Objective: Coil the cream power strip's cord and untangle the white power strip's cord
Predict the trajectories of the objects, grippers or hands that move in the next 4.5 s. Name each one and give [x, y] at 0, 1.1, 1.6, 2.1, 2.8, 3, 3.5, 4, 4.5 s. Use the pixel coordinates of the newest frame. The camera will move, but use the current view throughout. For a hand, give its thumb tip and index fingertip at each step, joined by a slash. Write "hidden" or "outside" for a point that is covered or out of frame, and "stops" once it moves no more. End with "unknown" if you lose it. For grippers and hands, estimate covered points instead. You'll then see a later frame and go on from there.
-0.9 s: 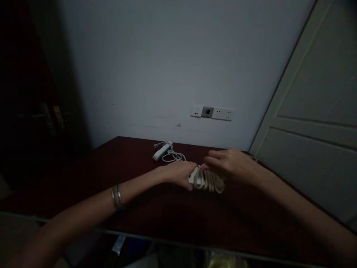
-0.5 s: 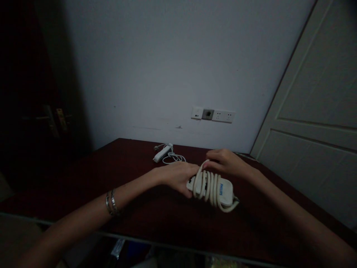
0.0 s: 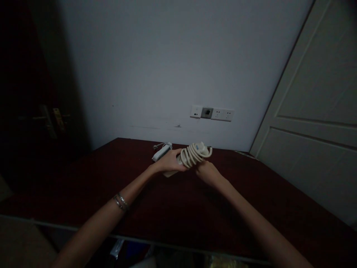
cream power strip with cord: [185, 159] [180, 165] [184, 163] [182, 166] [180, 172] stops
left hand: [187, 170]/[189, 156] [185, 166]/[184, 158] [187, 170]/[183, 160] [182, 155]/[181, 153] [183, 157]/[180, 152] [183, 158]/[179, 153] [184, 158]/[183, 152] stops
right hand: [198, 168]/[193, 166] [189, 167]/[186, 158] [190, 166]/[196, 147] [191, 164]/[196, 148] [190, 163]/[192, 153] stops

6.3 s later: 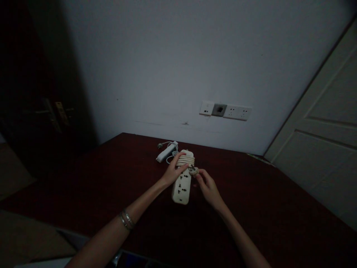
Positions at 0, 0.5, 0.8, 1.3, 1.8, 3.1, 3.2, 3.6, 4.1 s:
cream power strip with cord: [184, 177] [183, 179] [184, 182] [185, 182] [187, 183] [189, 188] [189, 188] [190, 186] [188, 183]
left hand: [188, 165]/[187, 155] [189, 168]/[187, 156] [189, 168]/[187, 157] [191, 172]/[187, 160] [185, 178]/[189, 159] [192, 182]/[189, 164] [191, 182]/[188, 164] [194, 174]/[187, 162] [193, 179]/[189, 160]
right hand: [196, 176]/[193, 174] [194, 177]/[192, 175] [195, 177]/[194, 177] [191, 179]/[199, 181] [192, 180]/[201, 181] [190, 184]/[201, 184] [190, 184]/[201, 184] [192, 179]/[202, 182] [194, 183]/[203, 161]

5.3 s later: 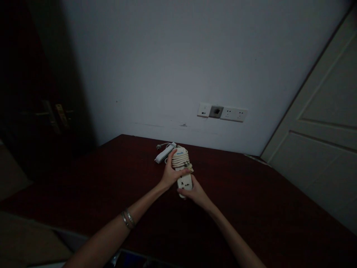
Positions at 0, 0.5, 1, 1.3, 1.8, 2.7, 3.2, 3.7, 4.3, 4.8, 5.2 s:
cream power strip with cord: [183, 170] [191, 164] [193, 164] [192, 165] [191, 165] [235, 169] [268, 178] [269, 177] [269, 177] [273, 180] [277, 184]
left hand: [189, 170]/[176, 150] [183, 165]/[175, 151] [187, 175]/[186, 163] [186, 176]/[186, 164] [185, 175]/[186, 164] [185, 177]/[185, 170] [185, 176]/[185, 171] [184, 177]/[186, 172] stops
right hand: [179, 189]/[183, 177] [187, 182]/[195, 171] [189, 180]/[197, 170] [191, 180]/[198, 171] [192, 180]/[197, 171] [235, 175]/[239, 174] [269, 183]/[274, 186] [269, 182]/[275, 187] [270, 186]/[275, 187] unknown

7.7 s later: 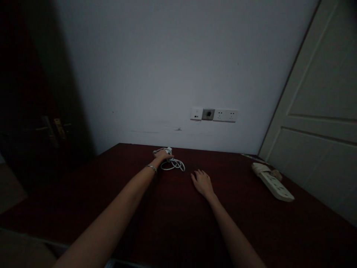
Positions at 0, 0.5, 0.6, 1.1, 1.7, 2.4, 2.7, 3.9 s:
white power strip with blue sockets and cord: [164, 154] [164, 155] [164, 155] [162, 152] [173, 160] [174, 163] [175, 163] [174, 161]
left hand: [174, 157]/[166, 155] [172, 156]/[165, 155] [172, 156]/[165, 155] [171, 151]/[164, 151] [182, 159]/[177, 158] [182, 170]/[177, 153] [183, 171]/[179, 153] [179, 166]/[171, 148]

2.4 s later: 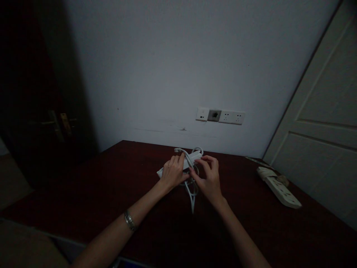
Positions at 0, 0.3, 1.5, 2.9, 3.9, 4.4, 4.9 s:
white power strip with blue sockets and cord: [182, 164] [183, 164] [181, 161] [180, 173] [178, 171] stops
left hand: [189, 171]/[184, 154] [190, 172]/[186, 154] [186, 166]/[178, 149] [180, 154]/[188, 162] [176, 150]/[187, 159] [179, 152]/[184, 158] [183, 157]/[183, 160]
right hand: [194, 169]/[195, 161] [195, 168]/[194, 163] [187, 139]/[186, 142] [188, 147]/[192, 146] [181, 153]/[186, 151] [184, 158]/[183, 158] [186, 151]/[184, 149]

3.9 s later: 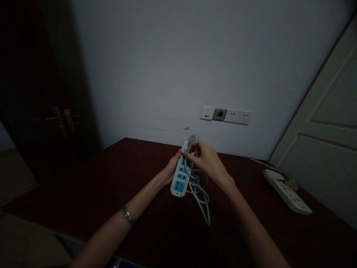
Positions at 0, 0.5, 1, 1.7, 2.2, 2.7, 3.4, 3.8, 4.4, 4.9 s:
white power strip with blue sockets and cord: [183, 171] [182, 171] [182, 171] [183, 179] [182, 169] [180, 171] [169, 169] [170, 174] [173, 177] [172, 177]
left hand: [181, 150]/[191, 159] [184, 152]/[189, 158] [188, 157]/[188, 160] [194, 177]/[195, 165] [190, 160]/[189, 157] [191, 168]/[190, 162] [177, 168]/[175, 165] [176, 175]/[179, 167] [180, 182]/[178, 170] [178, 178]/[179, 170]
right hand: [186, 153]/[192, 151] [190, 158]/[188, 158] [192, 151]/[189, 149] [198, 143]/[195, 142] [197, 154]/[196, 153] [195, 158]/[191, 157] [311, 134]/[326, 129] [284, 127]/[292, 123] [244, 125]/[245, 124] [232, 132]/[231, 129]

